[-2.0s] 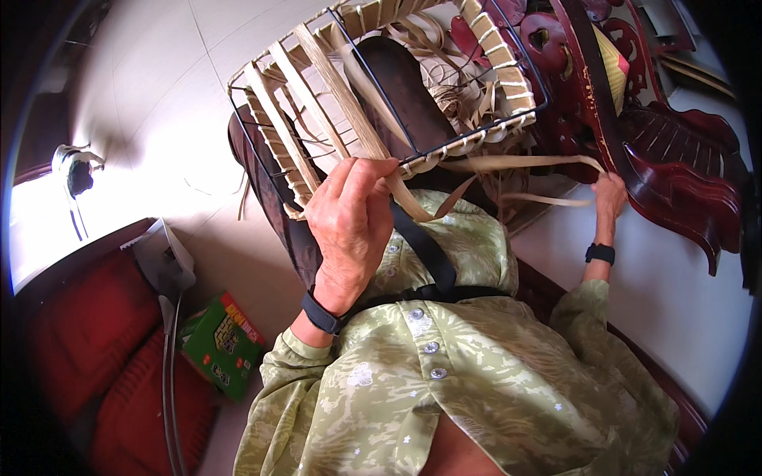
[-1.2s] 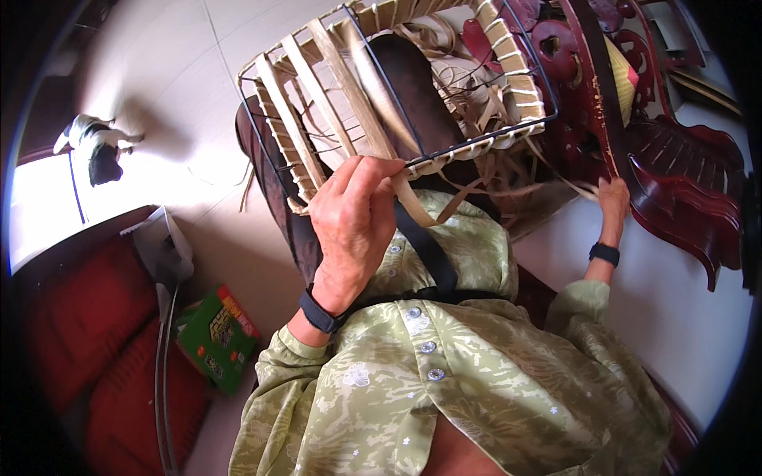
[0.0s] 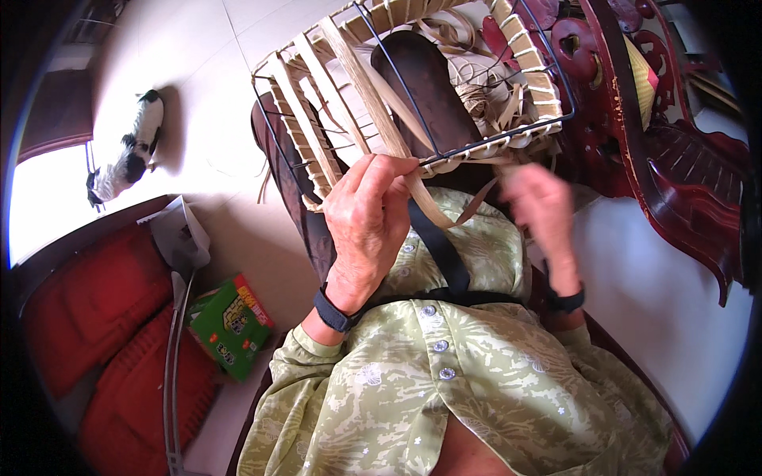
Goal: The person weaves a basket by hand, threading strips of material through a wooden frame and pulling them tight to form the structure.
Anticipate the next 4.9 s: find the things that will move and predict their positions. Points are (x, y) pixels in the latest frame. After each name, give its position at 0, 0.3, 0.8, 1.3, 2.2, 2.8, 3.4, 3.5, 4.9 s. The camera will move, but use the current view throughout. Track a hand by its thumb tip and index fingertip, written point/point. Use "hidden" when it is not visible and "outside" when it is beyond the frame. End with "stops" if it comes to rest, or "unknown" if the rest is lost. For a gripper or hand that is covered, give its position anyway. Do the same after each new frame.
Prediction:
long tan weaving strip: (445, 224) (449, 223) (448, 223) (439, 222) (419, 224) (374, 144) (376, 135) (375, 140) (418, 153)
left hand: (396, 180)/(408, 167) (398, 179)/(410, 167) (397, 184)/(408, 172) (396, 178)/(409, 167) (402, 185)/(402, 175) (400, 183)/(396, 172) (394, 190)/(397, 165) (392, 191)/(397, 166) (388, 191)/(393, 175)
right hand: (527, 178)/(520, 175) (630, 174)/(634, 173) (611, 179)/(608, 184) (420, 231)/(435, 200) (418, 252)/(443, 246) (363, 141)/(385, 150) (355, 164)/(373, 150) (356, 157)/(373, 144) (404, 191)/(391, 190)

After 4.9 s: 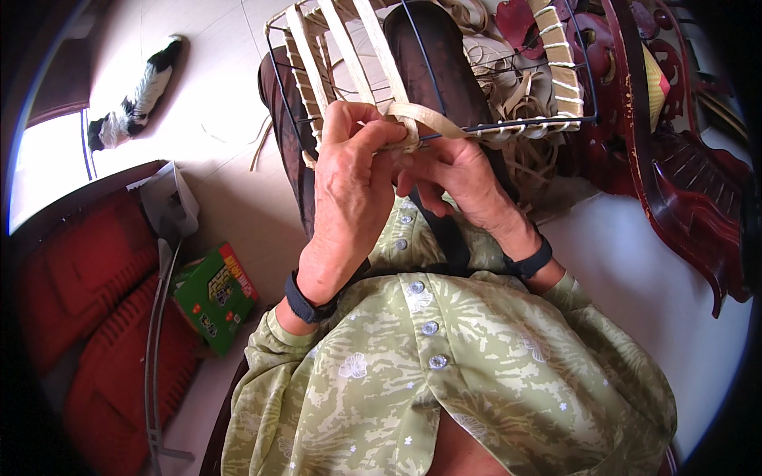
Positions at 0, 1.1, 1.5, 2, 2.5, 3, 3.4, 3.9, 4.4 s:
long tan weaving strip: (426, 117) (440, 192) (508, 245) (448, 225) (439, 211) (441, 227) (436, 227) (444, 214) (431, 196)
left hand: (391, 154)/(398, 137) (397, 162)/(413, 147) (407, 159)/(433, 140) (413, 166)/(424, 158) (412, 163)/(423, 150) (413, 166)/(425, 150) (411, 163)/(422, 148) (405, 162)/(420, 150) (400, 163)/(423, 147)
right hand: (408, 155)/(394, 154) (431, 247)/(470, 231) (563, 383)/(559, 330) (464, 193)/(456, 163) (481, 185)/(482, 192) (498, 188)/(504, 173) (444, 169)/(439, 178) (567, 198)/(570, 189) (445, 161)/(442, 153)

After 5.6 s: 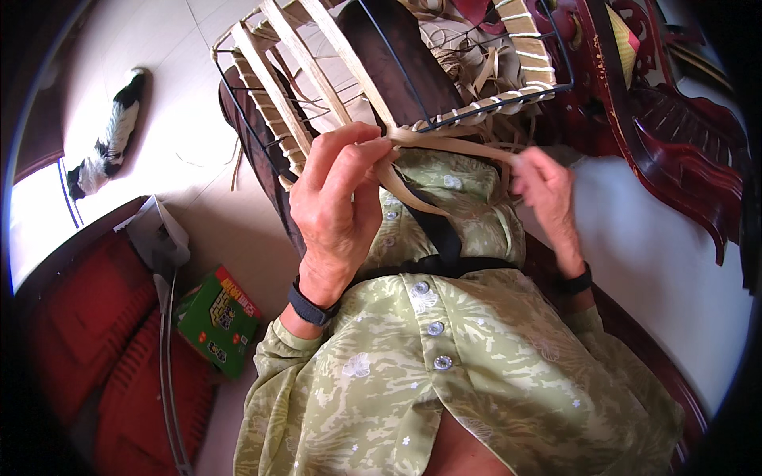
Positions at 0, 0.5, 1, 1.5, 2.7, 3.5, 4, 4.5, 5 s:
long tan weaving strip: (414, 200) (412, 197) (412, 199) (410, 194) (408, 194) (388, 172) (407, 187) (406, 188) (400, 191)
left hand: (373, 155)/(385, 141) (363, 153)/(382, 138) (370, 157)/(386, 140) (364, 154)/(385, 138) (359, 155)/(380, 138) stops
right hand: (519, 157)/(516, 172) (451, 174)/(444, 145) (531, 162)/(527, 168) (438, 175)/(430, 148) (419, 157)/(414, 156) (410, 156)/(403, 136) (577, 163)/(578, 171) (425, 155)/(415, 133) (600, 168)/(600, 170)

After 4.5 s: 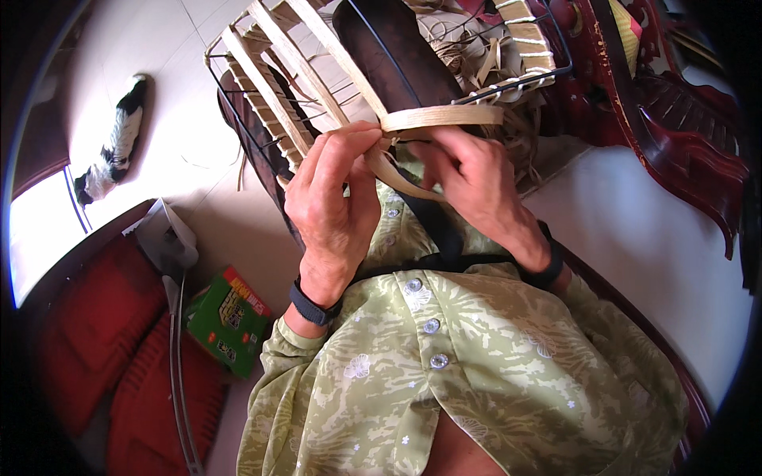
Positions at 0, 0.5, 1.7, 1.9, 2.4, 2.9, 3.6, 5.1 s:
long tan weaving strip: (402, 186) (402, 188) (421, 125) (414, 113) (397, 102) (423, 106) (437, 120) (457, 184)
left hand: (353, 155)/(372, 132) (350, 151)/(369, 130) (390, 151)/(392, 135) (395, 152)/(395, 137) (404, 145)/(407, 112) (398, 147)/(409, 127) (389, 151)/(395, 133) (407, 142)/(413, 130)
right hand: (421, 152)/(411, 129) (608, 159)/(608, 160) (440, 124)/(473, 122) (427, 83)/(440, 77) (388, 76)/(394, 68) (432, 156)/(427, 130) (404, 178)/(388, 137) (493, 176)/(464, 176)

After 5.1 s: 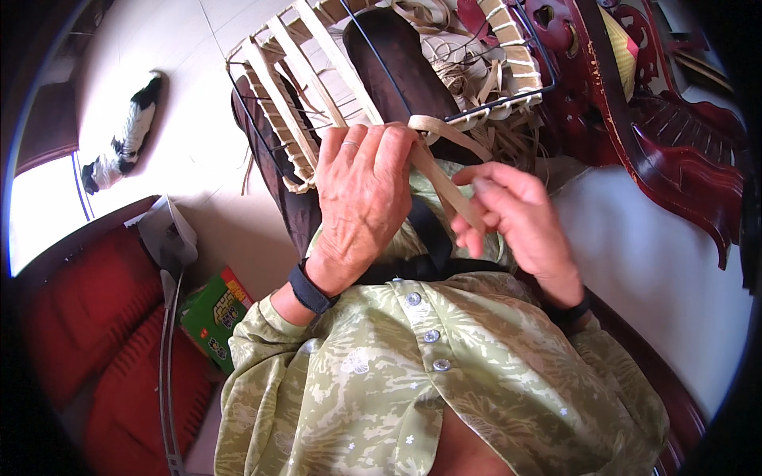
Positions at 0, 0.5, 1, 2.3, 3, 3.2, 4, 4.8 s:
wire basket frame with woven strips: (388, 74) (377, 61) (387, 72) (395, 76) stops
long tan weaving strip: (446, 188) (438, 196) (454, 199) (440, 190) (429, 184) (438, 192) (422, 175) (422, 170)
left hand: (403, 149)/(409, 137) (391, 155)/(402, 143) (403, 155)/(411, 141) (386, 153)/(404, 142) (390, 152)/(408, 140) (389, 148)/(405, 135) stops
right hand: (479, 182)/(453, 182) (493, 171)/(492, 187) (499, 168)/(506, 163) (553, 123)/(562, 103) (546, 185)/(546, 188) (511, 176)/(513, 171) (474, 178)/(470, 167) (445, 154)/(445, 143)

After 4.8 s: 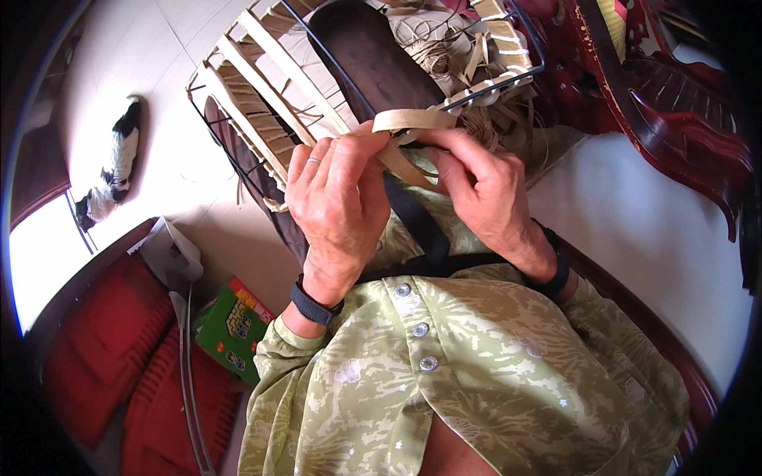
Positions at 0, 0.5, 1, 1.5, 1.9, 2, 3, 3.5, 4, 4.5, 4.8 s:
long tan weaving strip: (407, 170) (416, 183) (403, 169) (403, 188) (418, 190) (420, 193) (418, 194) (414, 193) (426, 194) (427, 193) (419, 193)
left hand: (364, 150)/(378, 140) (368, 152)/(381, 135) (362, 154)/(381, 138) (358, 157)/(378, 141) (371, 153)/(387, 138) (366, 152)/(383, 137) (365, 153)/(381, 135) (358, 153)/(378, 133) (378, 152)/(396, 134) (366, 152)/(387, 136) (362, 152)/(381, 137)
right hand: (432, 147)/(430, 135) (570, 151)/(569, 153) (410, 159)/(413, 150) (417, 147)/(427, 150) (575, 128)/(576, 130) (578, 149)/(580, 151) (567, 112)/(565, 126) (460, 168)/(470, 172) (576, 102)/(580, 126) (602, 111)/(604, 120) (461, 145)/(466, 138)

